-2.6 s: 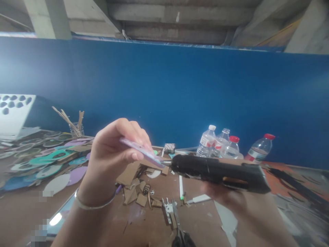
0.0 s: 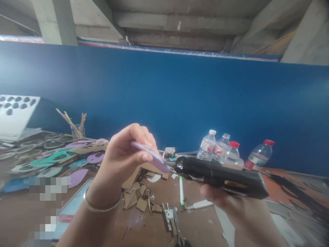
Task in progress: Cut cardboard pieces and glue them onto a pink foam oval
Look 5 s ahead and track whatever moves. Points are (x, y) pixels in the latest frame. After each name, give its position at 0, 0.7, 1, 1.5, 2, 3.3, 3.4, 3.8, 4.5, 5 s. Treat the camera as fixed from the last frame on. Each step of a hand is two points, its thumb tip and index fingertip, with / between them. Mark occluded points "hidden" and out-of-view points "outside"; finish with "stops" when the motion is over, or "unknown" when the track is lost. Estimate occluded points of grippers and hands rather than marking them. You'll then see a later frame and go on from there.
black hot glue gun: (220, 176) (214, 177) (228, 177) (219, 175) (213, 174) (209, 176) (209, 176) (212, 177) (209, 177) (210, 179)
left hand: (152, 157)/(146, 151) (156, 157)/(149, 151) (153, 154)/(145, 149) (158, 155)/(152, 151) (159, 157)/(152, 151) (155, 145)/(149, 144) (155, 145)/(149, 144) (148, 146)/(145, 144) stops
right hand: (195, 186)/(197, 191) (192, 187)/(198, 193) (200, 185)/(202, 189) (194, 184)/(198, 189) (190, 182)/(193, 182) (188, 185)/(197, 189) (187, 185)/(195, 189) (186, 188)/(194, 191) (185, 186)/(192, 188) (186, 188)/(194, 190)

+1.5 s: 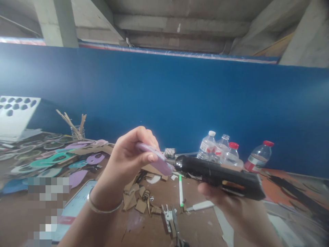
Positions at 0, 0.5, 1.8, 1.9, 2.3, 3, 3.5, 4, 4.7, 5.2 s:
pink foam oval: (156, 158) (156, 159) (153, 159) (152, 159) (148, 158) (149, 160) (148, 160) (146, 160) (143, 157) (143, 157)
black hot glue gun: (218, 176) (212, 175) (208, 177) (208, 177) (211, 178) (208, 178) (209, 180) (211, 181) (211, 183) (212, 184)
left hand: (158, 156)/(151, 152) (159, 158)/(151, 152) (154, 146)/(149, 145) (155, 146)/(149, 145) (148, 147)/(144, 145) (149, 149)/(145, 146) (149, 149)/(145, 147) (146, 146)/(143, 145) (142, 144)/(138, 142) (140, 142)/(137, 140)
right hand: (193, 185)/(197, 190) (189, 183)/(192, 183) (187, 186)/(196, 190) (186, 186)/(194, 190) (185, 189)/(194, 192) (184, 187)/(191, 189) (185, 189)/(193, 191) (186, 189)/(199, 195) (187, 192)/(206, 200) (186, 190)/(206, 197)

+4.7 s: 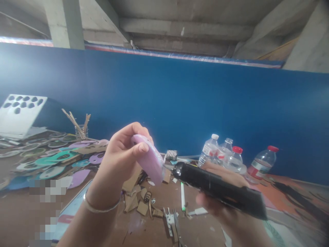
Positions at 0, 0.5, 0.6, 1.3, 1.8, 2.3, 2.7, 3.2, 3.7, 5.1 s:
pink foam oval: (149, 159) (149, 159) (149, 159) (151, 157) (153, 155) (156, 154) (150, 147) (151, 149) (151, 150) hidden
black hot glue gun: (217, 188) (218, 189) (217, 189) (215, 188) (224, 183) (228, 167) (207, 169) (197, 177) (200, 176) (208, 164)
left hand: (148, 145)/(144, 144) (146, 143)/(143, 142) (146, 143)/(143, 141) (148, 136)/(144, 140) (147, 135)/(144, 139) (152, 147)/(155, 134) (153, 135)/(157, 129) (156, 138)/(162, 134) (157, 139)/(162, 134) unknown
right hand: (193, 196)/(211, 205) (192, 194)/(212, 202) (191, 194)/(210, 202) (189, 191)/(201, 199) (199, 185)/(207, 195) (206, 168)/(209, 179) (194, 172)/(198, 180) (185, 183)/(194, 189) (185, 179)/(195, 187) (201, 170)/(203, 161)

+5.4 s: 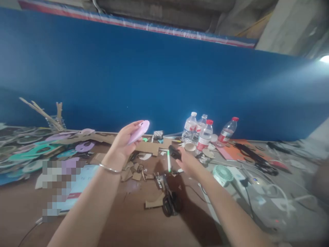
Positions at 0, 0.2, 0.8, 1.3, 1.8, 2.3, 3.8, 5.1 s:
pink foam oval: (139, 132) (143, 149) (145, 159) (151, 162) (149, 162) (152, 163) (155, 163) (150, 159)
black hot glue gun: (175, 153) (175, 163) (177, 159) (176, 162) stops
left hand: (140, 128)/(144, 123) (144, 145)/(146, 142) (146, 155)/(147, 151) (150, 157)/(150, 152) (149, 158)/(150, 149) (151, 158)/(152, 151) (152, 160)/(154, 151) (148, 156)/(148, 150)
right hand: (180, 159)/(177, 151) (181, 166)/(178, 156) (172, 169)/(174, 168) (169, 161)/(168, 161) (165, 166)/(167, 161) (165, 168)/(167, 165) (167, 167)/(169, 165) (162, 171)/(162, 169)

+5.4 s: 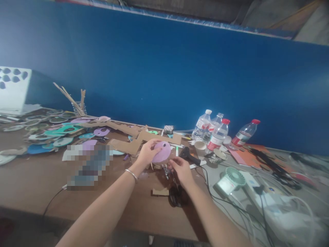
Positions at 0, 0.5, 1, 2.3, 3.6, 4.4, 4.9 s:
pink foam oval: (161, 152) (163, 152) (163, 153) (163, 153) (155, 146) (158, 150) (159, 150)
short brown cardboard strip: (160, 192) (160, 192) (160, 192) (160, 192) (163, 172) (161, 187) (161, 187)
left hand: (161, 148)/(161, 142) (162, 149)/(162, 143) (162, 149)/(163, 143) (162, 149)/(162, 143) (152, 144)/(149, 139) (156, 148)/(156, 141) (157, 147)/(156, 141)
right hand: (170, 160)/(170, 162) (172, 160)/(172, 163) (173, 160)/(172, 163) (173, 159)/(173, 160) (163, 175)/(161, 175) (192, 160)/(193, 149) (183, 154)/(183, 157)

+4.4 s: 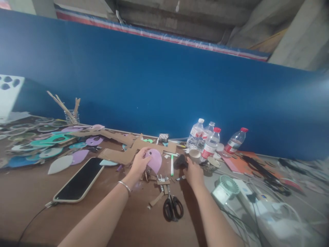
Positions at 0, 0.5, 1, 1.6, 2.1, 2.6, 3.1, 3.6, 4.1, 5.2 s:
pink foam oval: (154, 160) (155, 159) (155, 160) (156, 160) (156, 160) (152, 150) (155, 151) (155, 151) (152, 151) (158, 160)
left hand: (151, 158)/(152, 150) (153, 156)/(151, 150) (153, 157)/(152, 150) (153, 157)/(152, 150) (153, 156)/(152, 149) (143, 156)/(152, 157) (148, 158)/(156, 159) (148, 158)/(156, 160) (146, 155)/(152, 153) (158, 157)/(158, 152)
right hand: (188, 169)/(189, 158) (179, 163)/(179, 166) (174, 166)/(177, 173) (174, 166)/(177, 173) (174, 167)/(176, 170) (177, 164)/(178, 168) (175, 165)/(176, 173) (176, 165)/(177, 173) (180, 168)/(185, 160) (177, 164)/(174, 165)

